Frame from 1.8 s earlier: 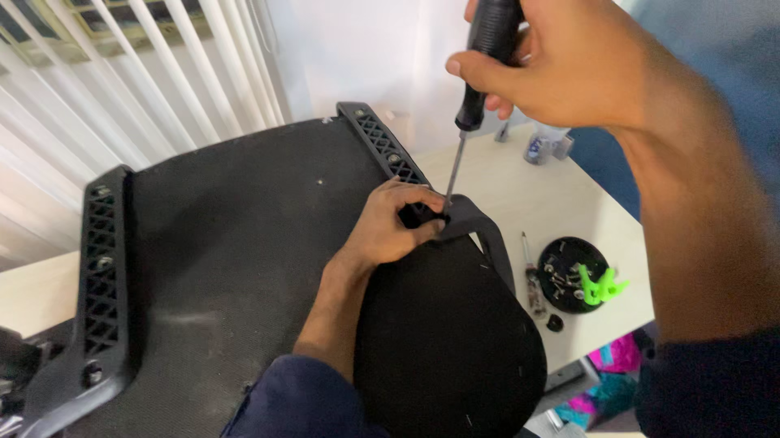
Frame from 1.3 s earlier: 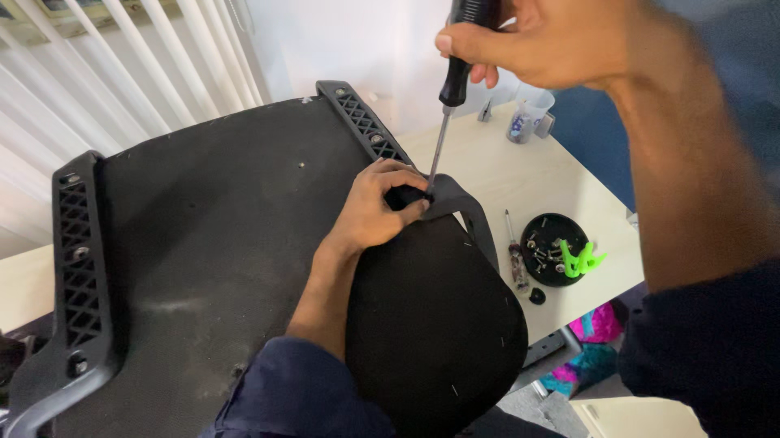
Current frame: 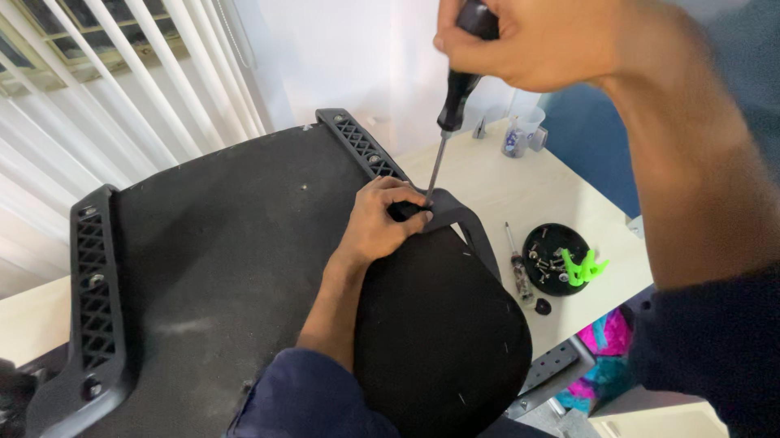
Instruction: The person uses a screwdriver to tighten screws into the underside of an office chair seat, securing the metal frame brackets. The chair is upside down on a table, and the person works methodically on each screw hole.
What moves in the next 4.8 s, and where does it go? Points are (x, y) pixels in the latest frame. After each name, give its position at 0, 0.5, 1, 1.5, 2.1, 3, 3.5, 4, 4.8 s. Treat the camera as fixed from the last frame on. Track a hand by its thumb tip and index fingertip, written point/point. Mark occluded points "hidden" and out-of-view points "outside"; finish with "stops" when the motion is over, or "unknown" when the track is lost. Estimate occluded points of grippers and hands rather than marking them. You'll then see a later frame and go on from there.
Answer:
black-handled screwdriver: (456, 102) (442, 102) (442, 106) (439, 100) (436, 102) (444, 101) (443, 101) (442, 96) (441, 91)
right hand: (445, 44)/(472, 55) (417, 59)/(446, 41) (425, 58)/(443, 51) (431, 65)/(438, 62) (409, 51)/(436, 39) (414, 54)/(425, 32) (443, 64)/(432, 20) (448, 69)/(436, 16) (415, 46)/(438, 26)

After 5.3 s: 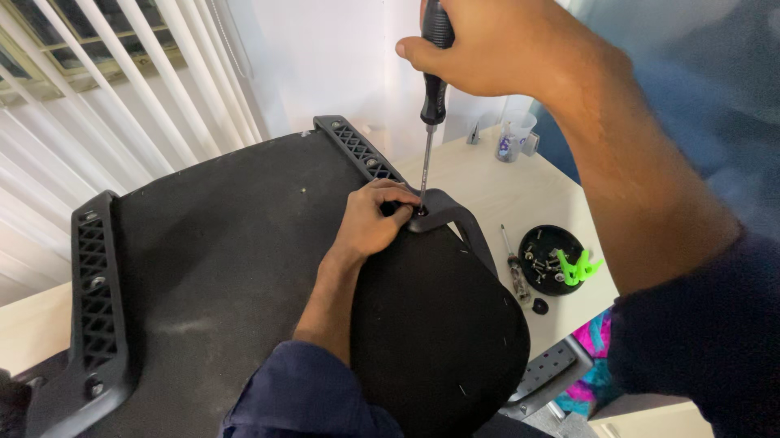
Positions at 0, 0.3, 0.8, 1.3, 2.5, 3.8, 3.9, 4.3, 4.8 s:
black-handled screwdriver: (434, 97) (434, 97) (433, 96) (427, 99) (435, 97) (419, 100) (419, 101) (414, 104) (426, 102)
left hand: (410, 209)/(417, 201) (410, 210)/(418, 201) (410, 210)/(417, 201) (409, 210)/(418, 199) (407, 213)/(416, 201) (427, 208)/(413, 205) (426, 209)/(414, 206) (425, 209)/(414, 207) (411, 220)/(420, 197)
right hand: (410, 49)/(450, 45) (410, 47)/(435, 44) (407, 48)/(432, 40) (401, 61)/(418, 37) (423, 61)/(428, 29) (382, 64)/(396, 27) (384, 54)/(402, 27) (381, 64)/(390, 33) (403, 70)/(407, 34)

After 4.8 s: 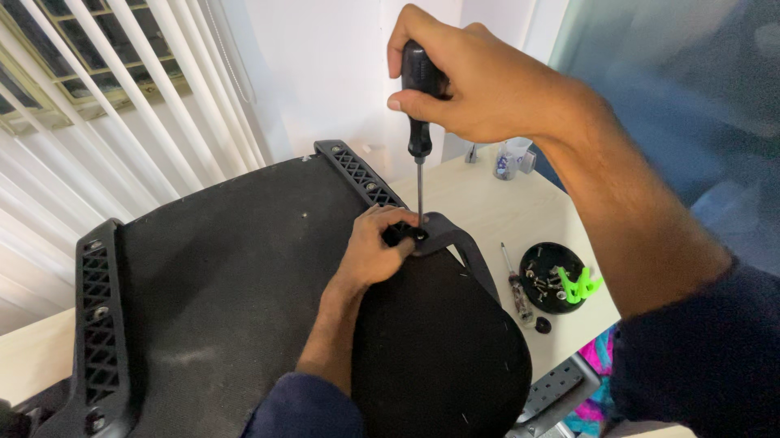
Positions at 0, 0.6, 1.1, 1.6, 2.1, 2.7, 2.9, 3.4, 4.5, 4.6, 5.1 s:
left hand: (409, 244)/(418, 221) (413, 247)/(423, 225) (412, 246)/(423, 224) (414, 245)/(418, 224) (412, 245)/(417, 229) (412, 247)/(418, 219) (411, 248)/(418, 219) (406, 240)/(417, 226) (420, 235)/(416, 230) stops
right hand: (396, 104)/(400, 71) (407, 120)/(409, 95) (400, 94)/(405, 72) (387, 111)/(396, 83) (426, 112)/(413, 77) (421, 100)/(419, 62) (413, 93)/(420, 62) (414, 100)/(400, 60) (396, 96)/(408, 73) (385, 95)/(399, 68) (394, 97)/(414, 81)

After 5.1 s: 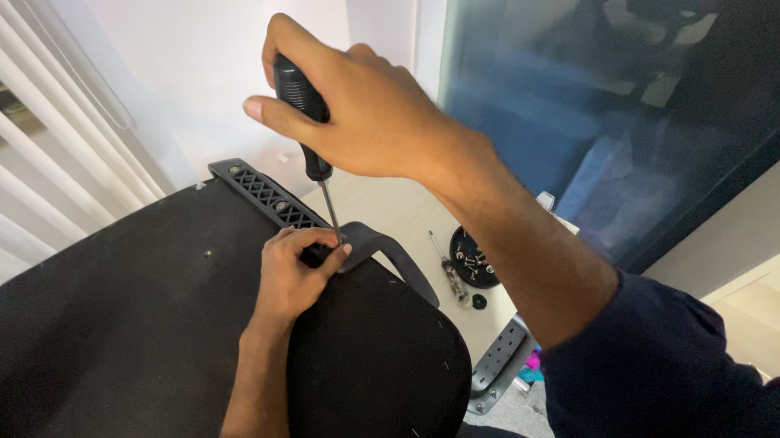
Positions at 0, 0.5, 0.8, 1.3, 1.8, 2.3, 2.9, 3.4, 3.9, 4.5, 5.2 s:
black-handled screwdriver: (314, 153) (312, 157) (314, 154) (327, 154) (332, 156) (326, 152) (301, 142) (310, 131) (298, 145) (306, 149) (318, 146)
right hand: (259, 111)/(281, 89) (260, 107)/(278, 87) (273, 111)/(283, 86) (291, 104)/(317, 98) (324, 118)/(317, 89) (314, 116)/(304, 92) (269, 113)/(241, 59) (276, 87)/(273, 54) (270, 103)/(244, 84) (265, 109)/(268, 100) (263, 109)/(281, 98)

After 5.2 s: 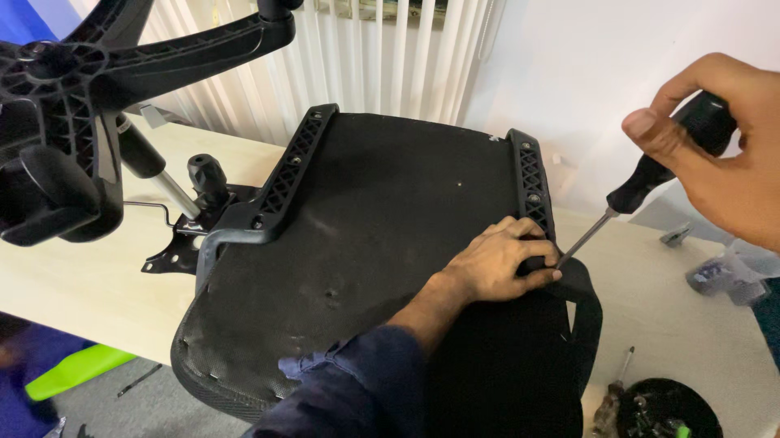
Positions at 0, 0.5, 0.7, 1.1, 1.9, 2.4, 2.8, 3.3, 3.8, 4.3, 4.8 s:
black-handled screwdriver: (637, 186) (630, 187) (634, 185) (630, 185) (633, 181) (631, 182) (626, 178) (635, 177) (634, 175) (630, 186) (620, 188)
right hand: (627, 126)/(649, 127) (663, 143)/(660, 113) (660, 126)/(660, 103) (631, 115)/(646, 97) (638, 110)/(653, 105) (649, 138)/(652, 113) (619, 114)/(630, 113) (646, 120)/(662, 103) (644, 111)/(663, 111) (654, 138)/(645, 132) (620, 123)/(628, 120)

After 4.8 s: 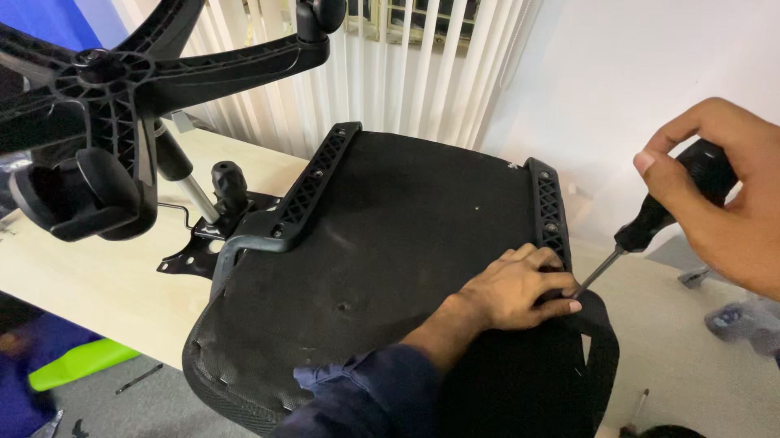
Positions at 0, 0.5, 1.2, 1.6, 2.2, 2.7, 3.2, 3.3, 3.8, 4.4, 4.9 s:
black-handled screwdriver: (642, 226) (657, 226) (667, 226) (666, 231) (663, 229) (662, 231) (659, 230) (657, 228) (662, 222) stops
right hand: (644, 164)/(651, 161) (667, 161)/(675, 147) (704, 159)/(708, 150) (705, 173)/(705, 162) (675, 170)/(689, 160) (699, 191)/(698, 183) (674, 192)/(679, 189) (678, 188)/(686, 176) (687, 179)/(717, 150) (685, 167)/(716, 159) (685, 169)/(692, 184)

